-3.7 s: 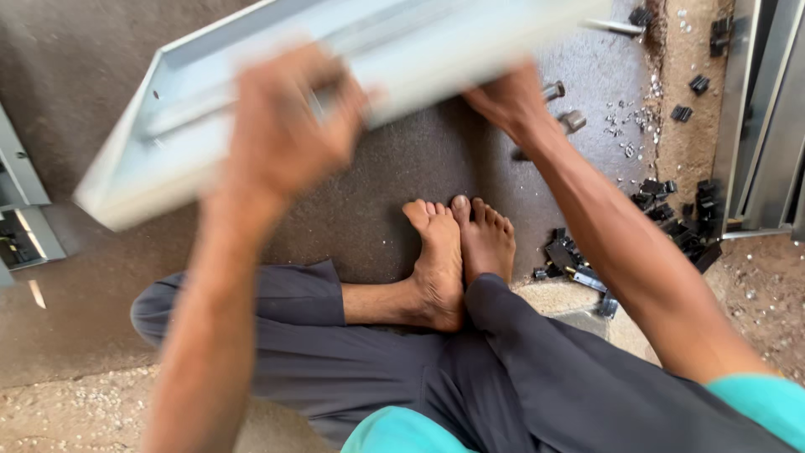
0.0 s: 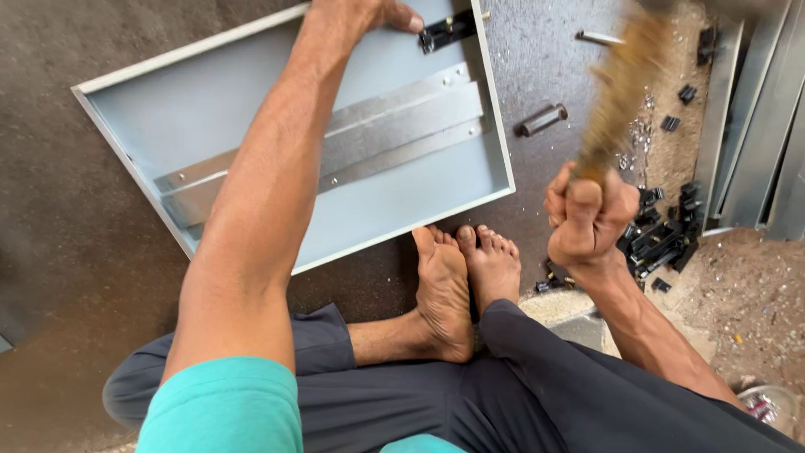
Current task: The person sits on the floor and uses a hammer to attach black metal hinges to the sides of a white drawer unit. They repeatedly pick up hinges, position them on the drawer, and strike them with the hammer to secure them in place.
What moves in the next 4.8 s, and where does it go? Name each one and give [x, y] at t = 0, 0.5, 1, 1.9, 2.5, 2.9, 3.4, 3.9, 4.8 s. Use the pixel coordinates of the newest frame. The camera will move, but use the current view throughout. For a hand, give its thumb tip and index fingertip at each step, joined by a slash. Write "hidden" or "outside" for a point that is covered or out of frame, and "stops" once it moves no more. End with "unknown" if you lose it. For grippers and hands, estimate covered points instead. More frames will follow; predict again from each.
white metal drawer tray: [308, 132] [308, 132] [308, 132] [308, 132] [377, 214] [178, 277] [294, 152] stops
wooden-handled hammer: [619, 94] [749, 153] [755, 132] [568, 242] [584, 260] stops
black metal hinge: [448, 31] [448, 31] [448, 31] [448, 31] [514, 165] outside [200, 250] stops
right hand: [581, 196]/[558, 202] [606, 177]/[585, 175] [601, 177]/[567, 190] [580, 294]/[586, 291] [508, 266]/[518, 241] [462, 238]/[468, 233] [609, 240]/[618, 230] [592, 254]/[610, 240] [528, 211]/[550, 169]

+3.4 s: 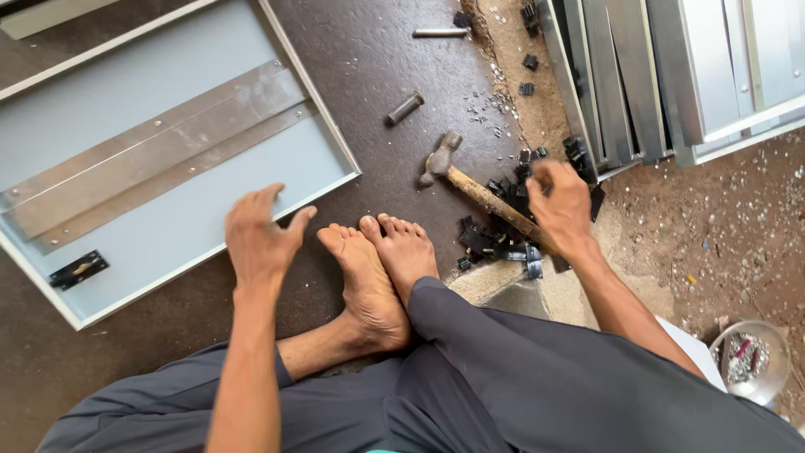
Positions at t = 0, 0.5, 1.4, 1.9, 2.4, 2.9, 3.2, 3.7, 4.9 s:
wooden-handled hammer: [488, 201] [488, 201] [488, 201] [488, 201] [488, 201] [488, 201] [488, 201] [488, 201] [480, 173]
black metal hinge: hidden hidden hidden hidden [438, 185] [384, 165] [308, 134] [312, 126] [333, 112]
left hand: [304, 211]/[278, 199] [406, 213]/[402, 204] [397, 193]/[390, 180] [461, 213]/[431, 184] [432, 214]/[431, 191] [351, 189]/[360, 179] [296, 143]/[294, 135] [310, 140]/[300, 128] [329, 125]/[320, 119]
right hand: [514, 180]/[522, 170] [511, 200]/[525, 183] [428, 169]/[434, 125] [475, 127]/[481, 109] [497, 119]/[498, 116] [475, 106]/[470, 105] [381, 125]/[373, 119] [344, 107]/[340, 87] [490, 202]/[505, 195]

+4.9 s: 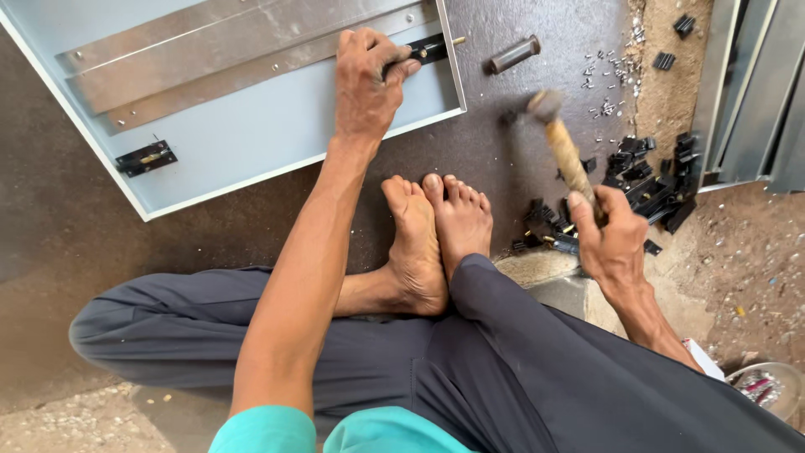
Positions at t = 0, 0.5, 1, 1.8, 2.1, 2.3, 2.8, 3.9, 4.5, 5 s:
wooden-handled hammer: [569, 164] [518, 125] [501, 96] [550, 203] [528, 191] [545, 170] [539, 98] [533, 167] [530, 92] [546, 156]
black metal hinge: [428, 50] [429, 56] [425, 51] [435, 70] stops
thin steel punch: hidden hidden hidden hidden [423, 17] [434, 28] [432, 52] hidden hidden hidden
thick dark steel cylinder: [514, 54] [514, 54] [514, 54] [514, 54] [514, 54] [514, 54] [514, 54] [428, 25] [441, 34] [438, 35]
left hand: [418, 65]/[410, 55] [419, 63]/[408, 61] [417, 58]/[405, 64] outside [429, 25]/[434, 5] [434, 43]/[442, 16] [416, 48]/[435, 24] [423, 38]/[433, 3] [433, 47]/[439, 14] [443, 60]/[445, 27]
right hand: [572, 201]/[589, 197] [531, 173]/[532, 187] [500, 138]/[514, 163] [557, 245]/[553, 267] [543, 236]/[547, 265] [565, 223]/[559, 251] [560, 165]/[567, 184] [551, 222]/[554, 245] [554, 169]/[555, 191] [554, 215]/[558, 225]

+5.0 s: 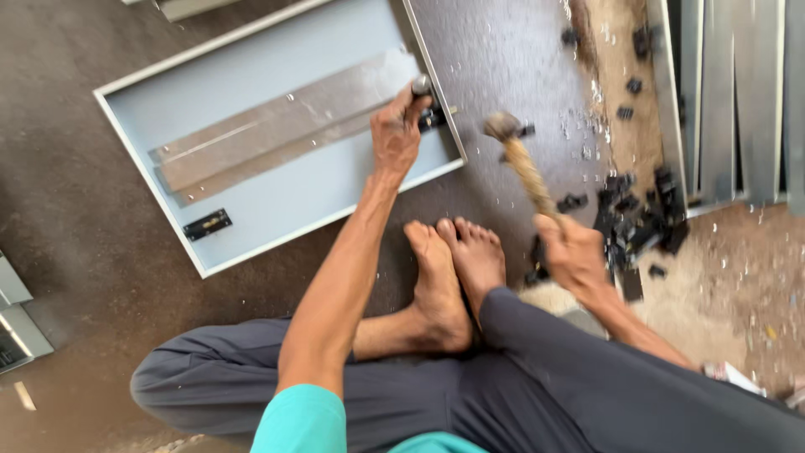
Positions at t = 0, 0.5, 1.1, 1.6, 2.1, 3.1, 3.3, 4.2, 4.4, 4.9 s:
white metal drawer tray: [287, 126] [287, 126] [287, 126] [255, 133] [269, 146] [275, 153] [275, 157] [271, 151] stops
wooden-handled hammer: [528, 179] [560, 226] [560, 226] [561, 228] [562, 230] [483, 157] [500, 156] [492, 155] [477, 158] [488, 152]
black metal hinge: [206, 225] [206, 225] [206, 225] [128, 234] [200, 237] stops
black metal hinge: [431, 120] [428, 101] [404, 116] [403, 80] [404, 103] stops
thick dark steel cylinder: [420, 88] [574, 120] stops
left hand: [427, 103]/[426, 78] [420, 121]/[412, 105] [392, 196]/[373, 175] [367, 175]/[347, 165] [386, 181]/[372, 171] [391, 184]/[380, 180] stops
right hand: [542, 221]/[548, 231] [589, 141]/[595, 132] [561, 132]/[570, 133] [467, 153]/[463, 149] [515, 206]/[535, 176] [489, 205]/[503, 221] [497, 207]/[503, 227] [495, 205]/[506, 225] [488, 206]/[495, 217] [497, 206]/[509, 223]

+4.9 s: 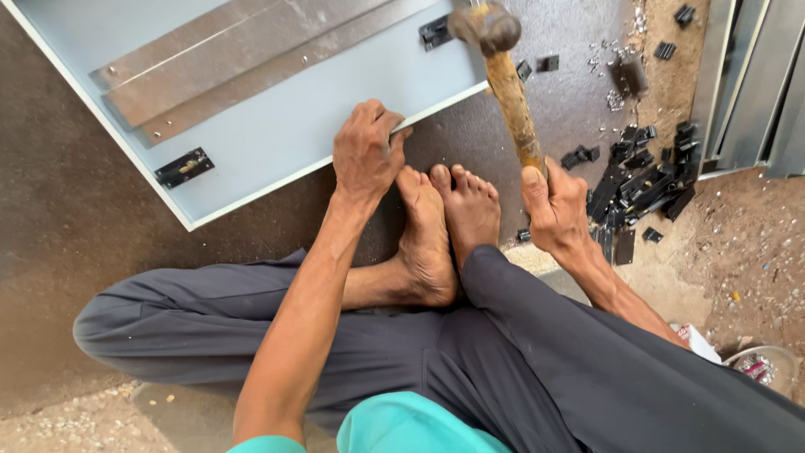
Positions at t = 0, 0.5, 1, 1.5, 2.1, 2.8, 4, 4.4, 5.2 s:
wooden-handled hammer: [513, 107] [517, 116] [530, 108] [529, 112] [692, 174] [676, 170] [534, 144] [692, 147] [569, 188]
left hand: [407, 135]/[399, 128] [419, 99]/[401, 89] [427, 33]/[399, 18] [415, 22]/outside [561, 247]/[580, 246] [551, 165]/[561, 143] [414, 16]/[401, 11] [438, 37]/[400, 4] [462, 87]/[438, 66]
right hand: [528, 173]/[534, 192] [531, 176]/[533, 195] [533, 176]/[532, 194] [538, 179]/[534, 197] [689, 241]/[661, 260] [672, 230]/[649, 250] [548, 199]/[547, 222] [589, 205]/[567, 209] [583, 232]/[590, 234]

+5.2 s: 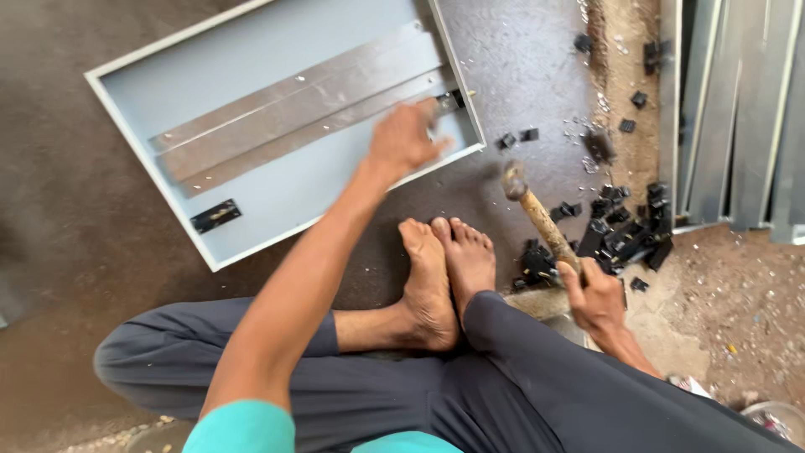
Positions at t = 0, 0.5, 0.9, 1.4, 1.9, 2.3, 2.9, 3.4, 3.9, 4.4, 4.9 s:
white metal drawer tray: [292, 116] [294, 113] [278, 152] outside hidden hidden hidden hidden hidden hidden hidden
black metal hinge: [215, 216] [207, 210] [89, 213] hidden hidden hidden hidden hidden hidden hidden hidden
black metal hinge: [448, 102] [431, 113] [382, 208] hidden hidden hidden hidden hidden hidden hidden hidden
silver metal drawer tray: hidden hidden outside outside outside outside [243, 103] [238, 128] stops
black metal hinge: hidden hidden hidden hidden hidden hidden hidden hidden [551, 266] [462, 213] [366, 157]
left hand: [448, 137]/[428, 121] [420, 134]/[402, 135] [246, 225]/[249, 206] outside outside outside [332, 206]/[320, 188] [383, 232]/[383, 221] [559, 264]/[557, 245] [511, 223]/[520, 214] [351, 179]/[344, 160]
right hand: [559, 263]/[567, 267] [437, 193]/[430, 158] [391, 245]/[373, 226] unknown

